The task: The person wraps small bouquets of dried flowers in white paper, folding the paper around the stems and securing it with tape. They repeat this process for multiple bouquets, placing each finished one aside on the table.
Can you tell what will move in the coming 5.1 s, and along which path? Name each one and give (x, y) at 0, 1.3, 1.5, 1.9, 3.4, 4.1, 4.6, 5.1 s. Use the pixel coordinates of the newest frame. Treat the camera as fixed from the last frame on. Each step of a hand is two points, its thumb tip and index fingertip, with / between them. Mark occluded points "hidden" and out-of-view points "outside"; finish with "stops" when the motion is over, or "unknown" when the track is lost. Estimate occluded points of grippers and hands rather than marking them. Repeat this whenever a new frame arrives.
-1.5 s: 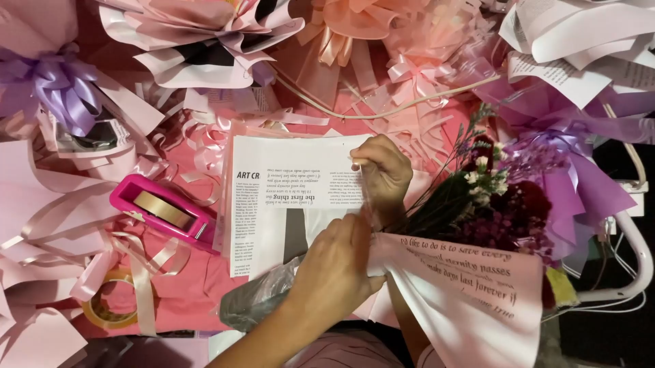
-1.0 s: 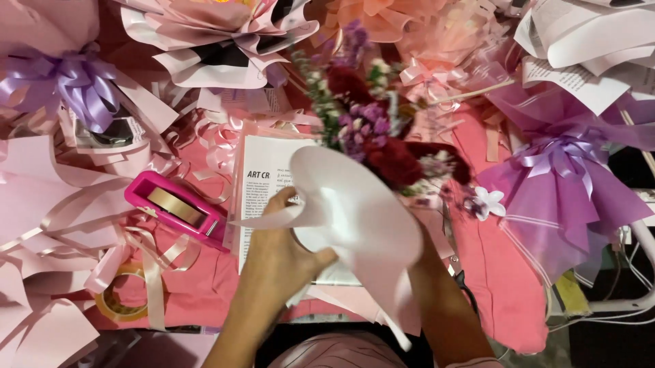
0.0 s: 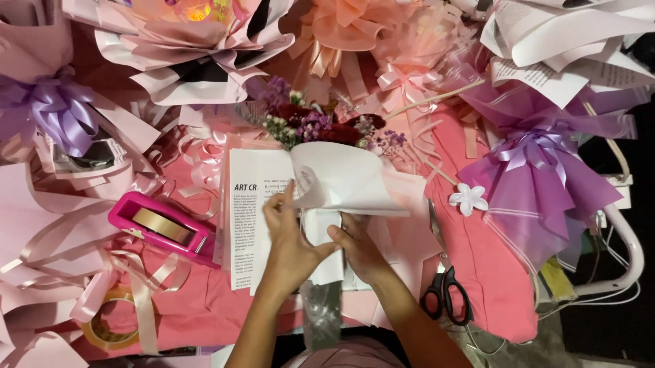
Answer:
bouquet of red and purple dried flowers: (327, 194) (464, 210) (472, 215) (455, 214) stops
white wrapping sheet with newspaper print: (274, 174) (274, 174) (274, 174) (274, 174) (303, 217) (337, 196) (342, 231) (319, 233)
left hand: (339, 248)/(291, 183) (309, 179)/(296, 175) (277, 247)/(249, 231) (275, 265)/(267, 274) (281, 282)/(260, 268) (263, 255)/(235, 223) (226, 244)/(233, 223) (264, 261)/(265, 239)
right hand: (326, 217)/(318, 208) (473, 225)/(482, 217) (483, 229)/(489, 234) (441, 259)/(440, 258) (337, 266)/(362, 255) (423, 185)/(424, 179) (382, 224)/(380, 216) (386, 230)/(386, 219)

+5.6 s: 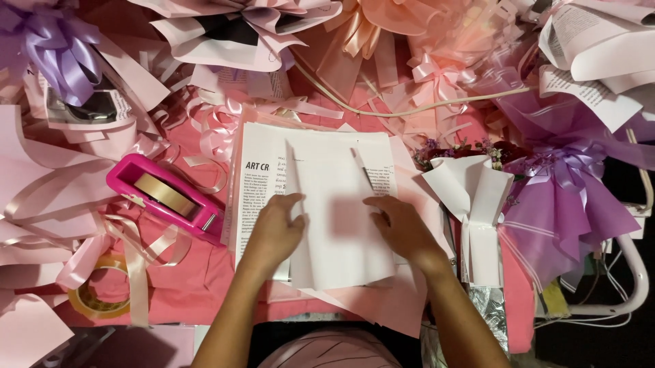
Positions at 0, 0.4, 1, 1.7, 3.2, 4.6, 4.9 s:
bouquet of red and purple dried flowers: (477, 222) (477, 222) (477, 222) (477, 222) (477, 222) (416, 195) (403, 190)
white wrapping sheet with newspaper print: (336, 215) (344, 214) (353, 215) (333, 216) (330, 219) (382, 190) (357, 179)
left hand: (296, 218)/(298, 199) (326, 215)/(326, 198) (331, 218)/(330, 204) (323, 220)/(324, 207) (332, 228)/(324, 226) (396, 200)/(371, 212) (356, 193)/(354, 204)
right hand: (375, 218)/(369, 202) (369, 211)/(358, 189) (381, 215)/(377, 190) (339, 217)/(346, 191) (368, 221)/(372, 193) (397, 225)/(390, 219) (384, 228)/(389, 199)

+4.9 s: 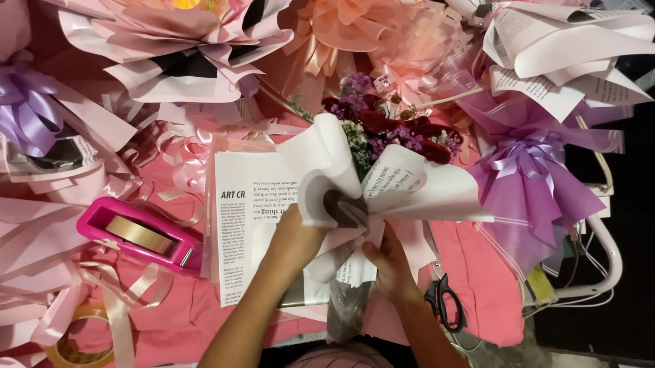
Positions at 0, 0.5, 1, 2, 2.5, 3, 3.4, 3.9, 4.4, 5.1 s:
bouquet of red and purple dried flowers: (377, 199) (374, 191) (355, 192) (308, 233) (312, 236) (313, 234) (322, 234) (318, 235) stops
white wrapping sheet with newspaper print: (333, 194) (330, 181) (309, 197) (302, 208) (306, 216) (326, 233) (337, 236) (333, 236) (334, 235) (308, 256)
left hand: (330, 209)/(330, 220) (337, 215)/(348, 208) (345, 231)/(350, 232) (311, 256)/(262, 216) (329, 266)/(274, 216) (322, 263)/(317, 234) (315, 260)/(323, 242) (327, 268)/(326, 239) (331, 268)/(327, 238) (303, 277)/(304, 271)
right hand: (362, 239)/(365, 210) (352, 246)/(354, 216) (337, 245)/(351, 213) (302, 244)/(313, 233) (328, 239)/(331, 233) (335, 260)/(325, 248) (343, 261)/(339, 258) (338, 251)/(327, 244) (340, 248)/(331, 246) (314, 260)/(316, 240)

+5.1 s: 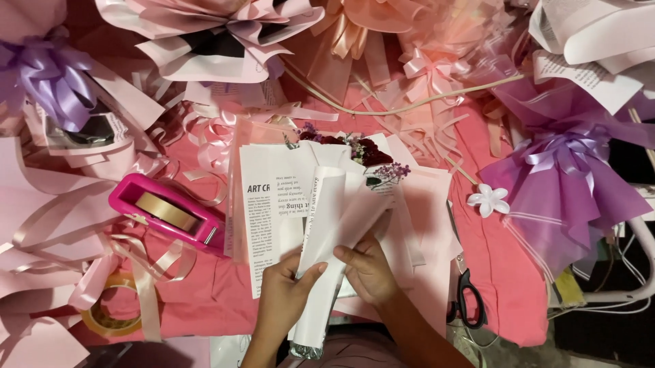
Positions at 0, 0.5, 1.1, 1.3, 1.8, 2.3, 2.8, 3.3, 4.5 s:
bouquet of red and purple dried flowers: (338, 220) (334, 219) (328, 221) (339, 219) (368, 196) (368, 192) (360, 193) (345, 201) (330, 199)
white wrapping sheet with newspaper print: (330, 245) (321, 256) (277, 233) (308, 227) (330, 202) (327, 183) (316, 189) (312, 192) (335, 199)
left hand: (324, 265)/(325, 259) (316, 268)/(298, 288) (287, 245)/(286, 243) (307, 240)/(308, 233) (333, 211)/(324, 224) (331, 211)/(322, 199) (359, 230)/(339, 201) (338, 232)/(325, 218) (330, 237)/(295, 209)
right hand: (335, 249)/(337, 229) (337, 230)/(333, 220) (325, 241)/(347, 222) (331, 245)/(348, 226) (360, 245)/(371, 202) (355, 248)/(363, 209) (351, 249)/(364, 206) (325, 255)/(335, 226) (371, 211)/(370, 223)

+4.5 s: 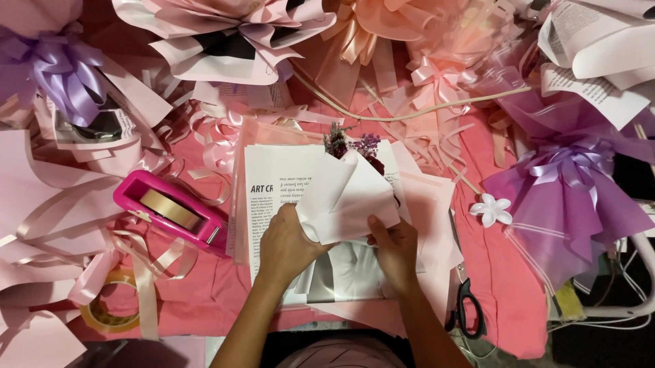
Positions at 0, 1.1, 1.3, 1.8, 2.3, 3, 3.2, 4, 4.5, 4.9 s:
bouquet of red and purple dried flowers: (333, 204) (336, 195) (333, 199) (333, 203) (335, 201) (336, 166) (342, 168) (352, 175) (335, 174) (323, 177)
white wrapping sheet with newspaper print: (338, 204) (347, 190) (338, 197) (354, 188) (355, 188) (345, 170) (351, 172) (315, 158) (285, 168) (309, 164)
left hand: (332, 242)/(298, 213) (312, 210)/(305, 207) (317, 211)/(302, 216) (333, 242)/(300, 207) (324, 221)/(303, 215) (320, 209)/(294, 187) (328, 207)/(299, 187) (372, 227)/(354, 173) (363, 208)/(349, 223) (329, 207)/(302, 190)
right hand: (373, 217)/(372, 230) (320, 243)/(305, 232) (296, 290)/(278, 262) (314, 205)/(306, 195) (313, 199)/(315, 198) (356, 252)/(367, 234) (409, 224)/(427, 211) (331, 258)/(338, 209) (306, 259)/(337, 208) (302, 275)/(310, 253)

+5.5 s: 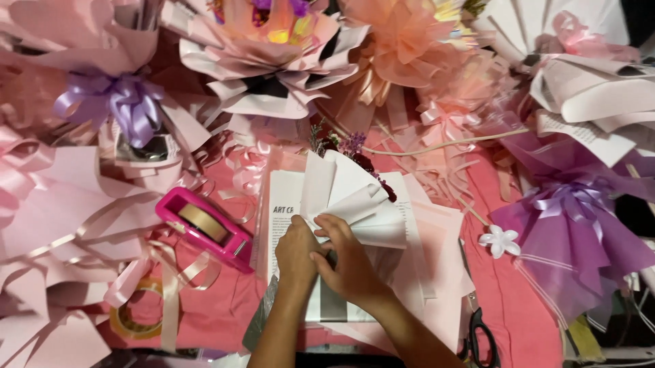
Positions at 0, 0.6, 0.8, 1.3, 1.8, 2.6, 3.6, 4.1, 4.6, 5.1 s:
bouquet of red and purple dried flowers: (325, 210) (296, 226) (296, 223) (298, 236) (300, 243) (318, 261) (394, 268) (443, 296) (457, 297) (423, 258)
white wrapping sheet with newspaper print: (333, 199) (300, 210) (298, 208) (275, 227) (273, 229) (289, 231) (373, 251) (482, 337) (510, 331) (469, 266)
strip of clear tape: hidden (229, 236) (242, 242) (318, 261) (314, 265) hidden hidden (413, 252) (419, 249) hidden
left hand: (319, 247)/(303, 231) (285, 248)/(277, 242) (285, 246)/(276, 239) (320, 259)/(294, 245) (331, 262)/(309, 253) (342, 283)/(337, 268) (397, 316)/(397, 289) (426, 315)/(423, 278) (442, 321)/(424, 285) (425, 300)/(391, 257)
right hand: (313, 256)/(316, 220) (229, 236)/(237, 238) (247, 253)/(254, 255) (327, 268)/(326, 273) (322, 264)/(321, 267) (314, 251)/(317, 247) (291, 243)/(290, 245) (403, 218)/(404, 217) (399, 207)/(397, 203) (384, 232)/(388, 223)

